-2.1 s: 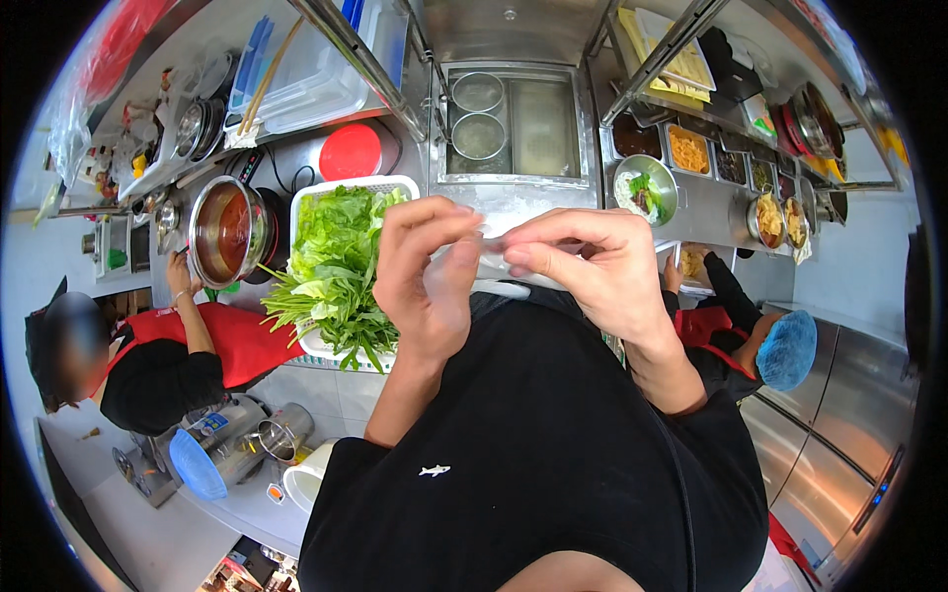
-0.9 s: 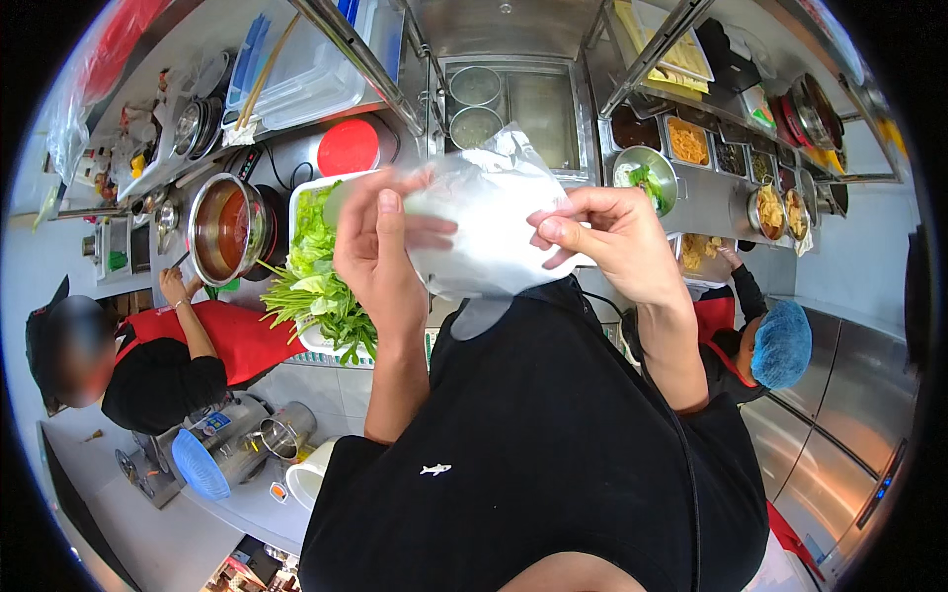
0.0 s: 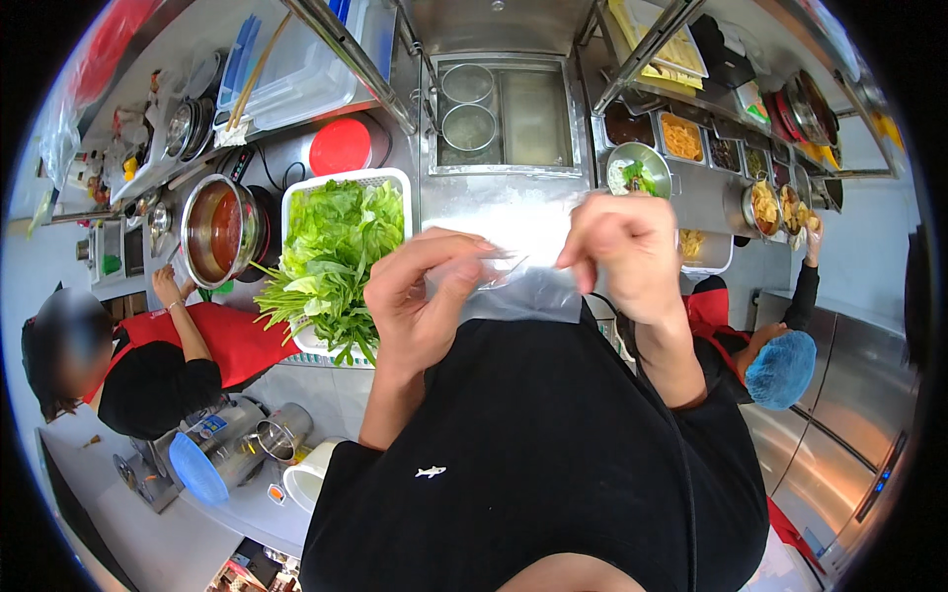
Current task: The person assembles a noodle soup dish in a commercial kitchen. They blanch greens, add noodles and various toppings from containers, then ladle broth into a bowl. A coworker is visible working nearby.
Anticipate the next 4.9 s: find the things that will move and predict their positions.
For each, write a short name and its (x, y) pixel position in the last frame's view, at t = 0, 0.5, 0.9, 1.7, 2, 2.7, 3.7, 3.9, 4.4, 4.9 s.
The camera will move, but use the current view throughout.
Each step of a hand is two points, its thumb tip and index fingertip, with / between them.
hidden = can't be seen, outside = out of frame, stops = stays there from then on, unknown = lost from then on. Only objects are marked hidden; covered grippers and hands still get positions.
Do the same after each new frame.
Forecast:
clear plastic glove: (511, 259) (516, 298) (524, 323) (515, 324) (517, 330) (526, 324) (537, 256) (527, 268) (527, 228) (498, 267)
left hand: (473, 263)/(483, 247) (497, 269)/(482, 233) (513, 272)/(482, 188) (512, 284)/(480, 235) (525, 309)/(483, 266) (543, 313)/(509, 270) (507, 237)/(502, 226) (446, 211)/(443, 209) (479, 184)/(484, 183) (508, 145)/(502, 142)
right hand: (569, 234)/(566, 256) (556, 267)/(556, 252) (561, 283)/(579, 268) (551, 311)/(564, 229) (553, 336)/(552, 273) (563, 315)/(562, 288) (541, 230)/(540, 220) (568, 203)/(559, 206) (584, 162)/(572, 151) (564, 254)/(551, 256)

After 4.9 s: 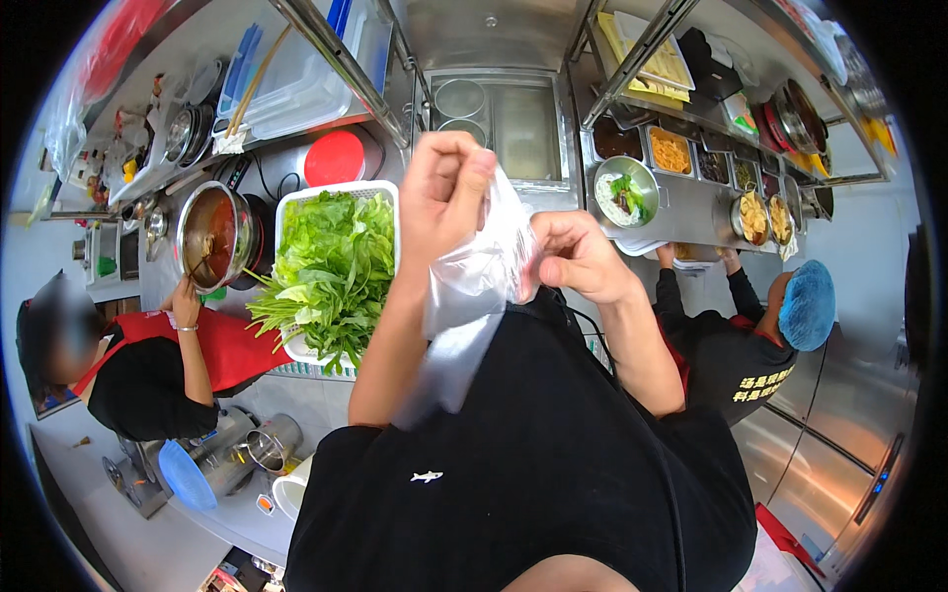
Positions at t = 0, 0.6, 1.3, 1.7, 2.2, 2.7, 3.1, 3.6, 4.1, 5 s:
clear plastic glove: (477, 274) (504, 301) (542, 155) (608, 140) (608, 161) (572, 184) (525, 215) (537, 142) (535, 132) (579, 149)
left hand: (486, 157)/(481, 155) (548, 199)/(550, 221) (586, 267)/(557, 227) (573, 231)/(572, 221) (601, 254)/(597, 246) (497, 173)/(510, 159) (485, 173)/(479, 172) (494, 224)/(454, 192) (540, 197)/(544, 183) (578, 230)/(571, 222)
right hand: (541, 260)/(528, 262) (546, 304)/(500, 282) (618, 163)/(544, 130) (647, 167)/(616, 125) (662, 162)/(610, 128) (619, 189)/(561, 170) (567, 214)/(526, 206) (585, 173)/(557, 142) (545, 175)/(548, 133) (627, 146)/(594, 118)

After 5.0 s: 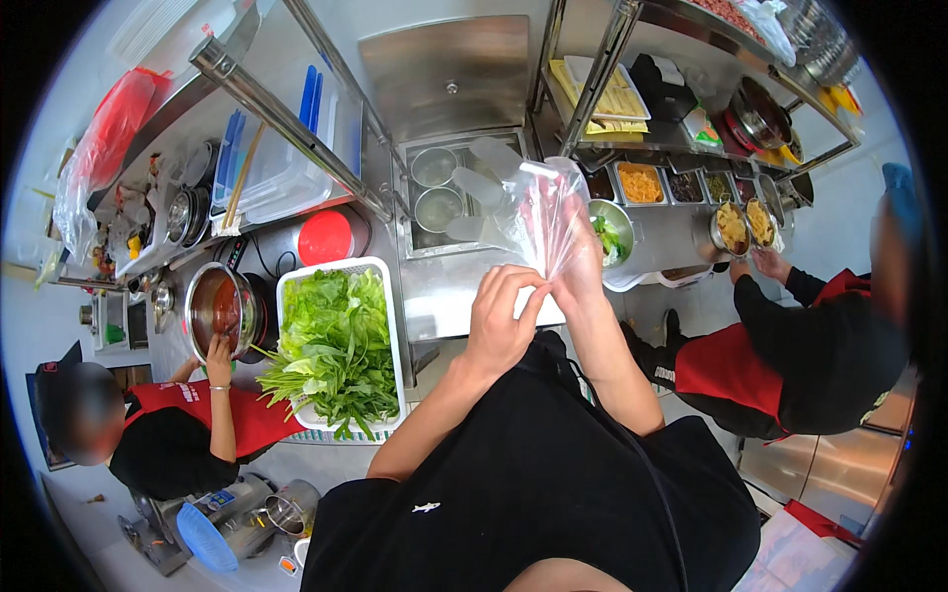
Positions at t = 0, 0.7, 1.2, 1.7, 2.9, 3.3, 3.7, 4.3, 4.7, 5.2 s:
clear plastic glove: (533, 212) (525, 247) (482, 230) (428, 256) (475, 262) (478, 421) (512, 410) (492, 363) (491, 260) (494, 231)
left hand: (542, 287)/(534, 282) (541, 307)/(536, 302) (480, 272)/(471, 257) (366, 242)/(376, 244) (454, 333)/(420, 318) (428, 529)/(396, 511) outside (486, 527)/(467, 536) (457, 335)/(444, 333) (547, 268)/(549, 255)
right hand: (577, 199)/(546, 177) (569, 217)/(516, 209) (509, 210)/(477, 204) (517, 270)/(484, 253) (511, 261)/(518, 259) (592, 477)/(629, 457) (653, 584)/(665, 560) (666, 547)/(680, 519) (609, 278)/(627, 240) (576, 247)/(557, 211)

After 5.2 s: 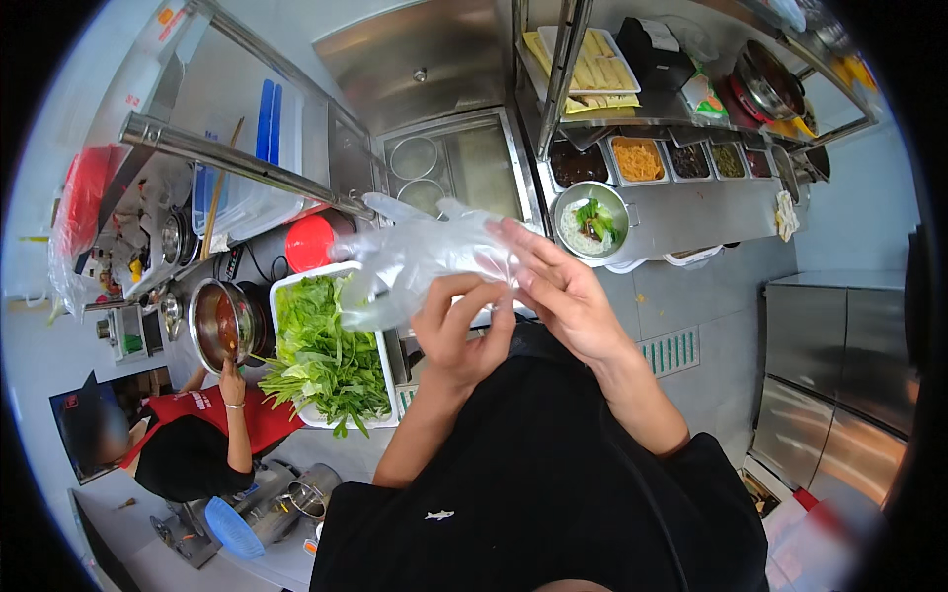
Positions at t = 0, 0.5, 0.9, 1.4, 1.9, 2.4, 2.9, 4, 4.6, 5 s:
clear plastic glove: (432, 259) (535, 184) (610, 178) (662, 183) (667, 198) (665, 200) (679, 212) (688, 204) (676, 214) (702, 226)
left hand: (496, 292)/(492, 283) (576, 284)/(581, 277) (614, 284)/(608, 273) (677, 251)/(689, 236) (684, 258)/(698, 250) (679, 266)/(691, 257) (697, 277)/(701, 266) (661, 277)/(660, 275) (637, 259)/(630, 237) (701, 246)/(696, 241)
right hand: (526, 270)/(508, 226) (609, 199)/(555, 190) (680, 188)/(627, 148) (705, 198)/(664, 161) (708, 181)/(654, 158) (705, 172)/(646, 149) (705, 168)/(659, 150) (737, 167)/(695, 129) (719, 178)/(663, 140) (727, 200)/(685, 167)

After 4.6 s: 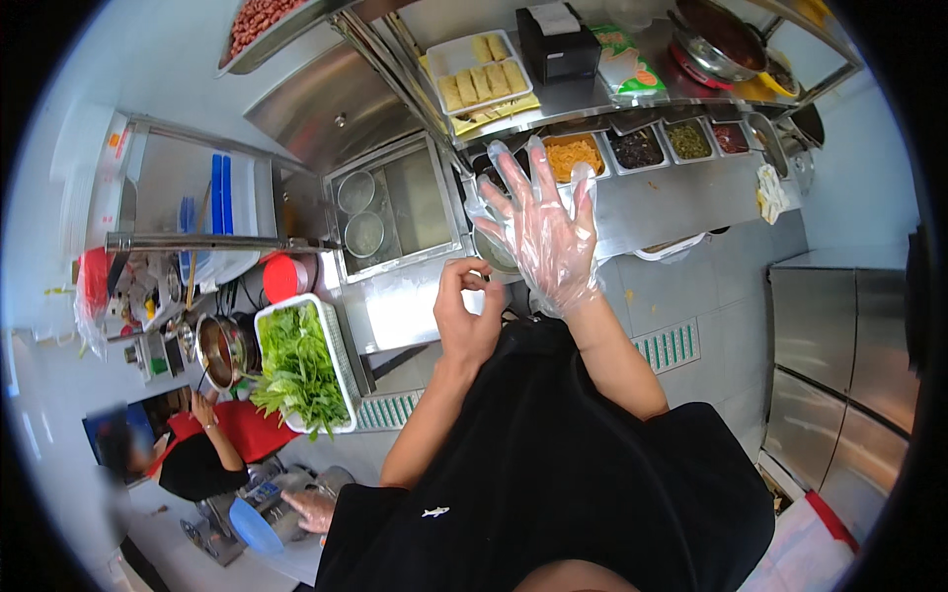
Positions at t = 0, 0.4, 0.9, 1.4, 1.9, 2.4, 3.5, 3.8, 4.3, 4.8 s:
clear plastic glove: (544, 234) (579, 242) (638, 222) (669, 217) (719, 232) (733, 188) (780, 202) (770, 193) (761, 173) (819, 211)
metal tongs: hidden hidden (767, 150) (767, 150) (767, 150) (767, 150) (767, 150) (767, 150) (746, 154) (803, 176)
left hand: (508, 286)/(496, 264) (579, 266)/(570, 262) (644, 240)/(637, 244) (661, 244)/(656, 237) (449, 260)/(434, 268) (758, 215)/(755, 207) (784, 202)/(778, 206) (808, 220)/(798, 206) (655, 311)/(645, 313) (508, 298)/(499, 303)
right hand: (592, 182)/(529, 151) (608, 207)/(566, 173) (646, 184)/(604, 185) (672, 174)/(631, 173) (709, 206)/(700, 199) (714, 162)/(695, 165) (786, 173)/(754, 173) (760, 167)/(756, 163) (746, 168)/(752, 169) (802, 198)/(806, 191)

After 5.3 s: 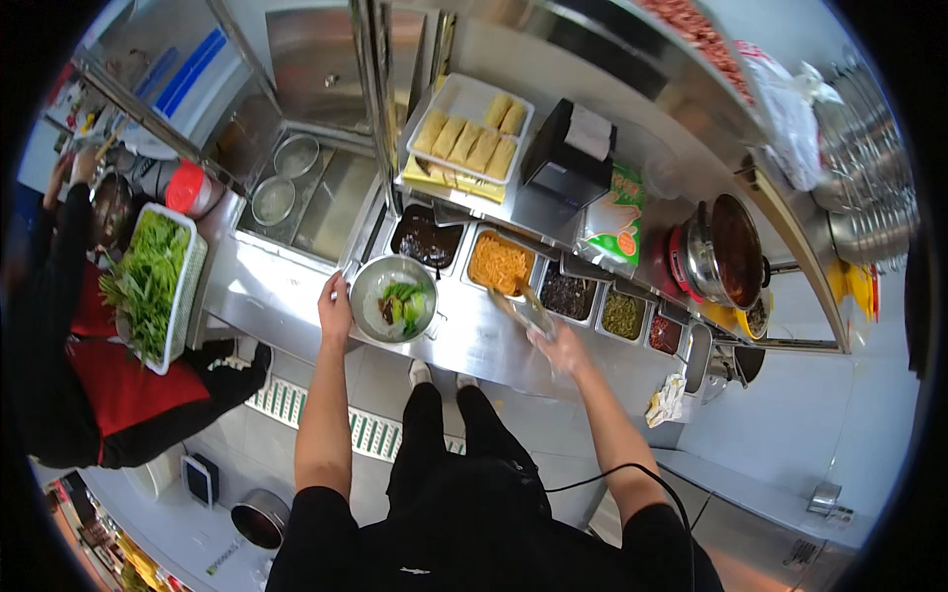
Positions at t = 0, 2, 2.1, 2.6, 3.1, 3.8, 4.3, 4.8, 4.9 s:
clear plastic glove: (558, 349) (575, 316) (575, 325) (580, 375) (593, 380) (619, 326) (626, 336) (640, 346) (644, 349)
two-handled steel pot of noodles and greens: (394, 299) (448, 326) (448, 326) (476, 323) (496, 333) (501, 335) stops
metal tongs: (523, 311) (527, 276) (525, 284) (516, 343) (539, 349) (587, 316) (593, 320) (607, 319) (611, 318)
left hand: (339, 282)/(340, 277) (391, 353)/(399, 354) (391, 349)/(399, 349) (421, 338)/(425, 328) (437, 340)/(440, 329) (440, 342)/(443, 332) (444, 339)/(448, 330) (450, 334)/(454, 325) (450, 334)/(455, 325)
right hand: (532, 337)/(550, 329) (540, 299)/(544, 309) (540, 311)/(541, 320) (531, 372)/(553, 341) (556, 377)/(570, 349) (583, 324)/(609, 328) (596, 320)/(594, 338) (617, 322)/(609, 340) (623, 325)/(614, 341)

